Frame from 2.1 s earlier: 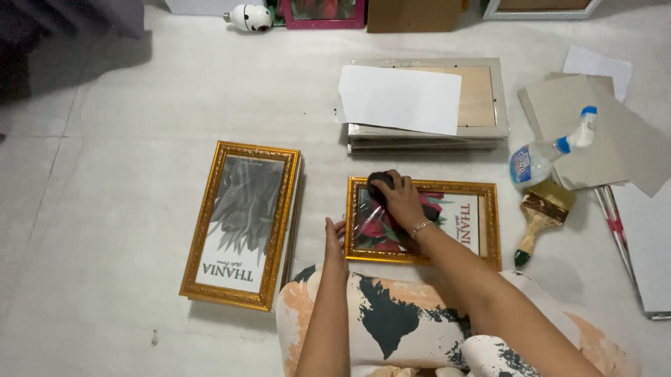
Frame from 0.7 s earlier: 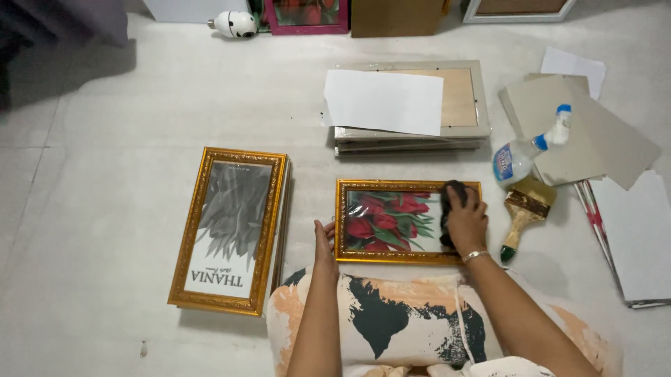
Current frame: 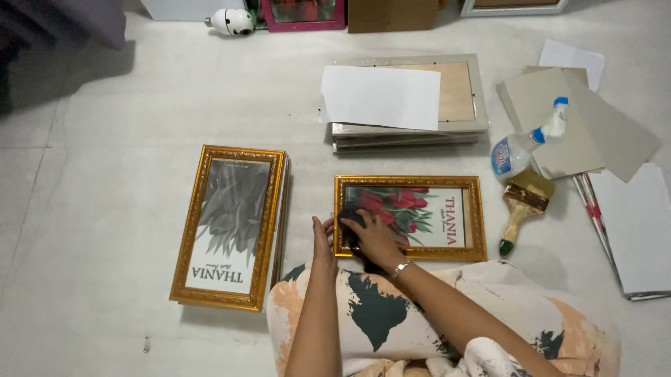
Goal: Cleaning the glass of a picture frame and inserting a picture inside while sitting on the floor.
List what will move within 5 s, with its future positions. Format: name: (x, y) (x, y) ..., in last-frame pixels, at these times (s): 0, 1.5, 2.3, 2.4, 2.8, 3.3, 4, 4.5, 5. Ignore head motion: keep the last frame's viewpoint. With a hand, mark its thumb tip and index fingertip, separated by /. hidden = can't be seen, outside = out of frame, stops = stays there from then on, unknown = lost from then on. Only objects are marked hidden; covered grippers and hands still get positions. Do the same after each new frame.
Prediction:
black cleaning cloth: (352, 228) (462, 242) (380, 230) (408, 238) (465, 245) (369, 236) (442, 232) (371, 212) (457, 215)
left hand: (313, 213)/(335, 217) (309, 216)/(333, 219) (385, 245)/(380, 222) (414, 254)/(414, 231) (459, 262)/(475, 245) (362, 241)/(372, 227) (440, 235)/(451, 231) (373, 225)/(375, 205) (454, 232)/(463, 212)
right hand: (363, 240)/(344, 220) (470, 249)/(458, 235) (466, 247)/(461, 230) (494, 249)/(491, 238) (493, 239)/(493, 232) (499, 238)/(496, 217) (486, 209)/(482, 198) (495, 221)/(488, 197) (488, 214)/(485, 202)

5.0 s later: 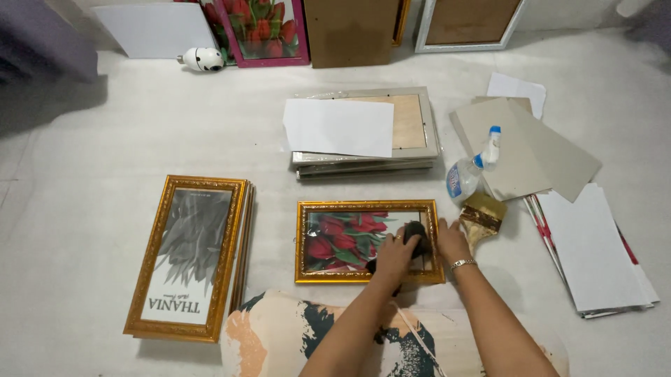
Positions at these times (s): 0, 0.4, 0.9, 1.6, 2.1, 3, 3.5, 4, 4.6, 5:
black cleaning cloth: (413, 239) (320, 229) (414, 230) (323, 214) (415, 214) (321, 222) (419, 253) (321, 250) (411, 261) (319, 264)
left hand: (411, 255)/(418, 236) (318, 239)/(317, 219) (417, 257)/(428, 227) (329, 231)/(325, 206) (414, 236)/(425, 210) (325, 238)/(324, 217) (418, 277)/(424, 254) (316, 261)/(322, 242) (406, 270)/(416, 263) (304, 275)/(321, 261)

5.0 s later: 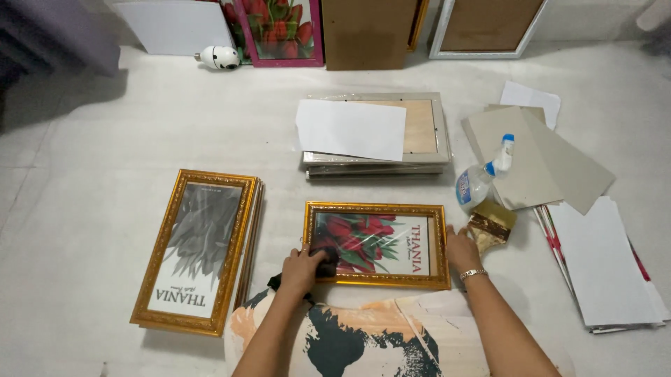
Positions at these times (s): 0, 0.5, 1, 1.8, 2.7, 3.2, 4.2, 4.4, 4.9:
black cleaning cloth: (323, 262) (404, 258) (366, 238) (327, 213) (365, 216) (368, 234) (387, 207) (399, 230) (407, 229)
left hand: (308, 273)/(325, 259) (401, 269)/(413, 255) (362, 247)/(375, 236) (325, 224)/(329, 202) (360, 229)/(370, 210) (355, 239)/(374, 229) (386, 211)/(397, 196) (401, 236)/(413, 223) (411, 236)/(422, 225)

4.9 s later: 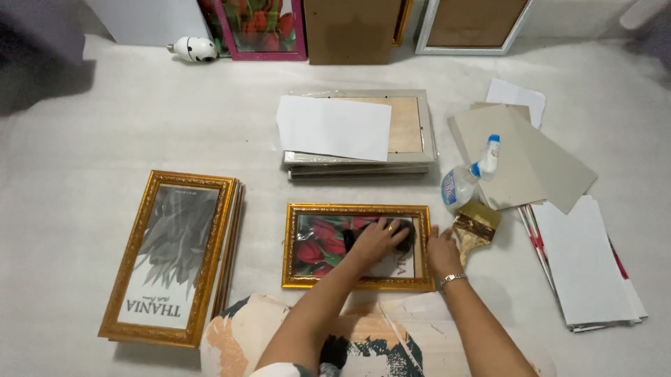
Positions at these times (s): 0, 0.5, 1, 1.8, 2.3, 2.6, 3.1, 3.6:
black cleaning cloth: (392, 234) (408, 266) (406, 223) (365, 251) (396, 267) (415, 262) (470, 262) (470, 262)
left hand: (396, 241)/(406, 230) (412, 281)/(422, 260) (411, 218)/(424, 205) (372, 253)/(377, 232) (357, 258)/(361, 243) (303, 254)/(299, 247) (298, 257)/(283, 244) (296, 250)/(285, 241)
right hand: (437, 252)/(440, 233) (446, 240)/(434, 224) (443, 244)/(437, 223) (445, 263)/(435, 236) (381, 263)/(413, 245) (426, 264)/(409, 246) (423, 255)/(421, 232) (427, 241)/(438, 235)

